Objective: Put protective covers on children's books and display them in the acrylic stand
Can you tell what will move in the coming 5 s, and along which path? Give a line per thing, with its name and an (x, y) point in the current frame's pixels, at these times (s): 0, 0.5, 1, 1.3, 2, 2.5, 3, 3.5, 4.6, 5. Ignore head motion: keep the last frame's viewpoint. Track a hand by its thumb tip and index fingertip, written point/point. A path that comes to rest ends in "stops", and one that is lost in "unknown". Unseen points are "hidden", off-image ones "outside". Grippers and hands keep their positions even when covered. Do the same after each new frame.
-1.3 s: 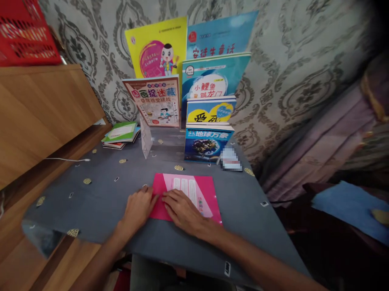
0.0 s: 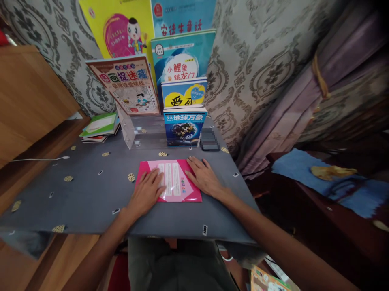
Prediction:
pink children's picture book: (168, 180) (168, 182) (168, 182) (170, 182) (163, 189) (165, 191) (189, 189) stops
left hand: (163, 185)/(164, 175) (173, 204)/(173, 184) (148, 173)/(152, 166) (150, 182)/(152, 173) (138, 187)/(148, 181) (160, 183)/(159, 175) (178, 178)/(178, 173) (166, 170)/(168, 157) (176, 167)/(181, 162) (195, 168)/(198, 160)
right hand: (187, 170)/(185, 160) (188, 178)/(185, 166) (189, 180)/(186, 167) (188, 177)/(185, 165) (192, 200)/(189, 193) (193, 215)/(183, 211) (204, 184)/(200, 183) (169, 169)/(166, 166) (204, 156)/(198, 154) (205, 155)/(198, 154)

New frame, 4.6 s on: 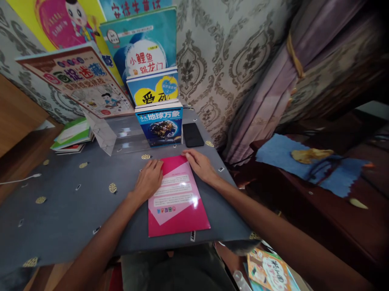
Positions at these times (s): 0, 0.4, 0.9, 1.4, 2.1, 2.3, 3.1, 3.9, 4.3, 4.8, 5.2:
pink children's picture book: (174, 192) (174, 193) (174, 193) (174, 192) (149, 200) (149, 200) (149, 201) (166, 184) (170, 181) stops
left hand: (160, 170)/(165, 164) (179, 168)/(182, 159) (182, 168)/(187, 161) (183, 167)/(183, 163) (184, 183)/(178, 177) (183, 182)/(178, 180) (183, 182)/(178, 182) (148, 186)/(151, 180) (144, 167)/(149, 162) (148, 174)/(149, 167) (178, 204)/(183, 192)
right hand: (187, 154)/(182, 153) (187, 153)/(182, 153) (188, 153)/(183, 153) (187, 153)/(182, 151) (186, 154)/(181, 156) (188, 153)/(182, 155) (183, 160)/(180, 167) (176, 163)/(173, 158) stops

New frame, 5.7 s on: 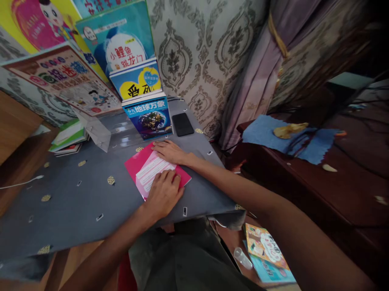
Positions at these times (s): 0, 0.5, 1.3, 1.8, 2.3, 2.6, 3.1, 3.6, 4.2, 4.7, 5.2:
pink children's picture book: (157, 171) (155, 172) (155, 172) (155, 171) (154, 173) (153, 175) (153, 176) (157, 177) (155, 176) (152, 174) (153, 178)
left hand: (182, 186)/(179, 179) (183, 185)/(182, 178) (183, 184)/(183, 178) (171, 192)/(178, 182) (158, 210)/(168, 200) (152, 214)/(162, 207) (124, 194)/(148, 182) (135, 193)/(154, 178) (139, 188)/(148, 177) (135, 185)/(143, 177) (137, 190)/(146, 181)
right hand: (156, 153)/(151, 149) (193, 170)/(184, 166) (192, 172)/(181, 169) (192, 190)/(182, 186) (187, 193)/(179, 186) (165, 215)/(156, 204) (178, 194)/(173, 189) (158, 162)/(152, 157) (180, 173)/(168, 165) (174, 171)/(166, 170) (167, 169)/(159, 168)

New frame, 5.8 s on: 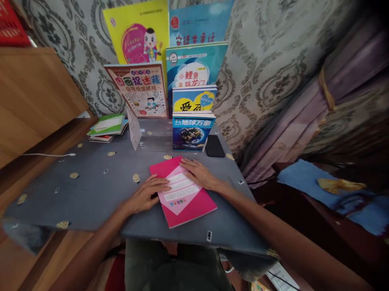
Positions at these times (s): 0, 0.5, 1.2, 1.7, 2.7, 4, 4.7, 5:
pink children's picture book: (180, 189) (178, 218) (154, 247) (146, 208) (177, 191) (177, 193) stops
left hand: (162, 195)/(172, 190) (159, 216)/(171, 208) (153, 217)/(165, 201) unknown
right hand: (184, 172)/(178, 164) (202, 237)/(192, 205) (178, 270)/(170, 262) (153, 208)/(160, 229) (191, 179)/(199, 191) (184, 170)/(179, 165) (195, 158)/(188, 155) (195, 160)/(187, 157)

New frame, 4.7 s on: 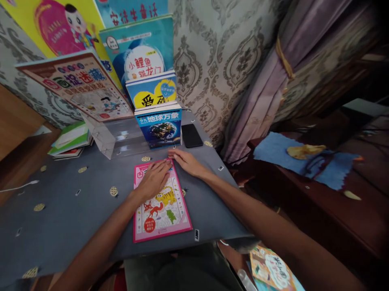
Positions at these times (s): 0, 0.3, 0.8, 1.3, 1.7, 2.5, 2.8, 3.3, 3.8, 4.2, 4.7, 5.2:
left hand: (169, 173)/(174, 166) (168, 175)/(176, 169) (169, 195)/(181, 191) (171, 223)/(188, 228) (170, 226)/(187, 226) (142, 216)/(149, 204) (142, 215)/(149, 204) (143, 209)/(150, 202) (169, 170)/(168, 164) (174, 165)/(166, 159) (172, 160)/(168, 161) (172, 160)/(167, 161)
right hand: (173, 155)/(166, 153) (173, 157)/(165, 155) (173, 160)/(165, 157) (172, 160)/(166, 158) (171, 162)/(165, 159) (163, 267)/(152, 237) (192, 250)/(176, 227) (191, 234)/(177, 222) (171, 161)/(164, 158) (176, 155)/(169, 151) (177, 152)/(170, 149) (178, 151)/(171, 147)

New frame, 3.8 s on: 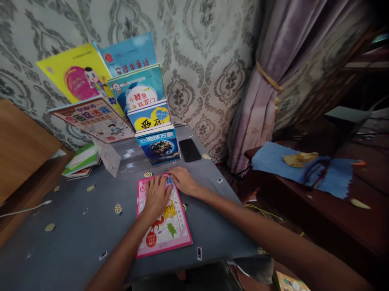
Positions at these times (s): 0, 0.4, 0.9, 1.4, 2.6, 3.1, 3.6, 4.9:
left hand: (169, 185)/(168, 179) (173, 180)/(166, 175) (171, 175)/(168, 176) (171, 175)/(167, 177) (175, 243)/(179, 231) (176, 246)/(181, 231) (169, 241)/(179, 237) (137, 191)/(138, 187)
right hand: (171, 176)/(164, 174) (175, 170)/(169, 167) (176, 168)/(169, 164) (177, 166)/(170, 163) (174, 172)/(168, 170) (171, 183)/(165, 178) (165, 229)/(155, 213) (174, 214)/(166, 201)

